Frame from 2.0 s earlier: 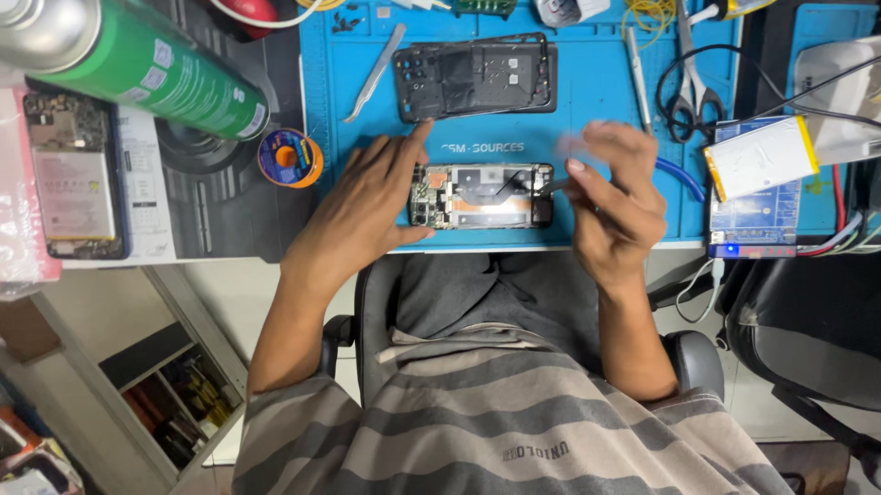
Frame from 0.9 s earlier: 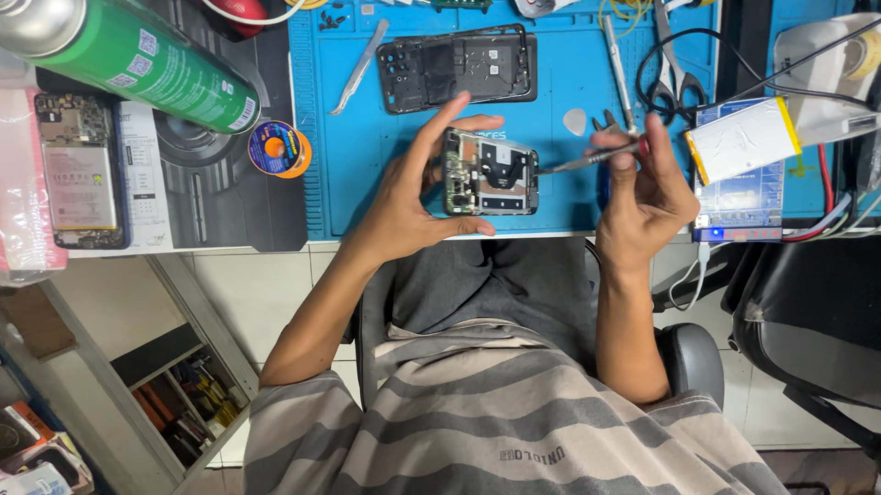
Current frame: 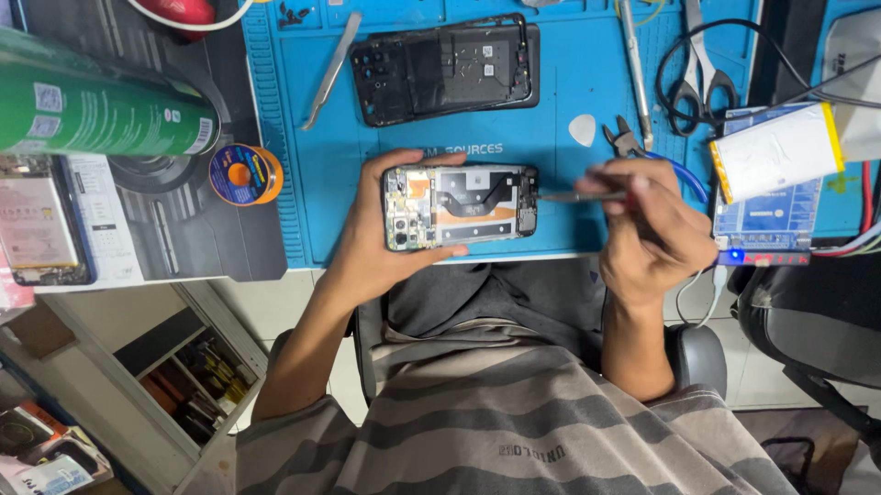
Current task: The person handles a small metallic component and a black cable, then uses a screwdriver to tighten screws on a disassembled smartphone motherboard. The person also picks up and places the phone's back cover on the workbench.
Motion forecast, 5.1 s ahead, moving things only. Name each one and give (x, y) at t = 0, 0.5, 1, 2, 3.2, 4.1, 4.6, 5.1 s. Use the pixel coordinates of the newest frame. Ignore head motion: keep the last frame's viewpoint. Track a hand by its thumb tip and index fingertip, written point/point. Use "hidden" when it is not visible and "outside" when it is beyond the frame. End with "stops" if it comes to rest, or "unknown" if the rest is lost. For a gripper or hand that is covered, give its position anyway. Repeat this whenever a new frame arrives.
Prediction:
opened smartphone with exposed motherboard: (461, 206) (427, 225) (351, 241) (379, 199) (383, 154) (378, 150) stops
silver precision screwdriver with red cap: (595, 197) (626, 173) (484, 176) (623, 116) (573, 121) (560, 193) (561, 198) (527, 227)
left hand: (465, 254)/(422, 158) (425, 274)/(361, 148) (339, 317)/(226, 157) (362, 219)/(364, 133) (447, 221)/(385, 142) (447, 215)/(378, 143) stops
right hand: (613, 191)/(637, 173) (624, 165)/(670, 125) (493, 195)/(491, 175) (585, 147)/(596, 142) (540, 137)/(559, 129) (525, 197)/(550, 181) (523, 202)/(550, 189) (489, 216)/(512, 207)

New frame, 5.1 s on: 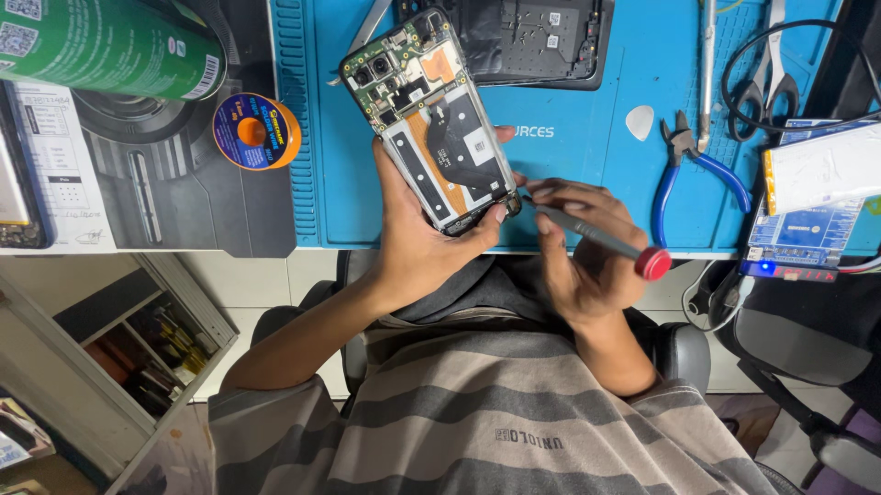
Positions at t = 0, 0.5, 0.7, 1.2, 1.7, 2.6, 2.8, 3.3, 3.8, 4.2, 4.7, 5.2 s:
opened smartphone with exposed motherboard: (429, 125) (427, 122) (428, 123) (426, 122) (426, 123) (422, 126) (421, 129) (432, 128) (449, 136) (454, 141) (444, 133) (446, 131)
silver precision screwdriver with red cap: (592, 232) (578, 223) (595, 214) (616, 179) (595, 162) (552, 180) (544, 179) (547, 177) (545, 177) (544, 177) (632, 198) (596, 233)
left hand: (499, 207)/(435, 124) (497, 205)/(435, 123) (498, 206)/(437, 124) (494, 204)/(432, 119) (488, 198)/(429, 122) (455, 201)/(416, 118) (460, 207)/(418, 123) (467, 217)/(424, 127) (475, 230)/(436, 140) (482, 254)/(424, 148) (490, 244)/(429, 130) (495, 231)/(443, 137)
right hand: (544, 214)/(581, 210) (534, 214)/(658, 233) (543, 211)/(694, 228) (558, 192)/(649, 189) (520, 197)/(526, 179) (489, 216)/(495, 204) (486, 219)/(492, 205) (491, 224)/(493, 206) (497, 230)/(494, 213) (500, 232)/(495, 212) (593, 210)/(669, 145) (556, 235)/(721, 219)

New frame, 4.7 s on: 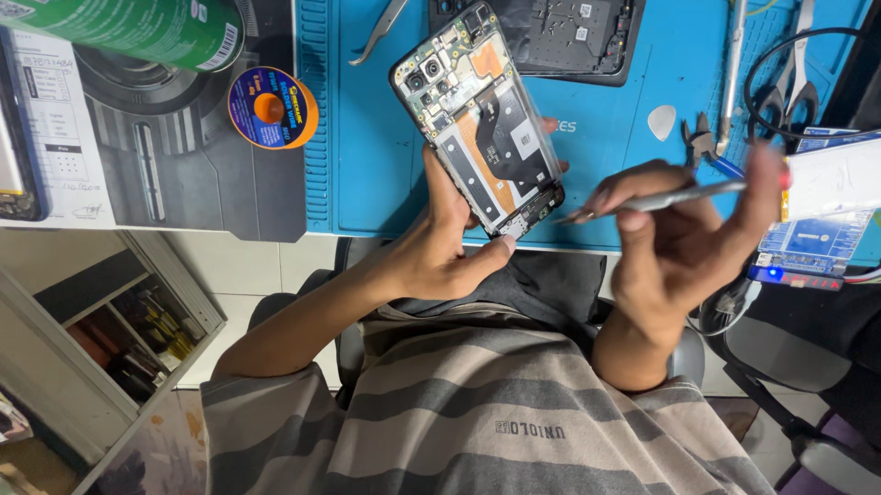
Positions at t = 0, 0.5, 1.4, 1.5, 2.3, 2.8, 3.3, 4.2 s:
opened smartphone with exposed motherboard: (476, 121) (480, 119) (486, 131) (483, 129) (477, 122) (499, 144) (554, 205) (728, 172)
silver precision screwdriver with red cap: (674, 198) (627, 232) (591, 263) (579, 276) (555, 286) (676, 223) (645, 242) (645, 242)
left hand: (512, 237)/(463, 117) (518, 224)/(478, 125) (510, 234)/(460, 126) (508, 229)/(460, 127) (508, 216)/(442, 124) (528, 223)/(446, 142) (574, 276)/(501, 189) (691, 294)/(683, 139)
right hand: (627, 209)/(713, 148) (581, 232)/(752, 225) (567, 275)/(648, 258) (560, 285)/(615, 276) (548, 301)/(568, 295) (643, 198)/(667, 182) (710, 272)/(740, 272) (727, 275)/(728, 251)

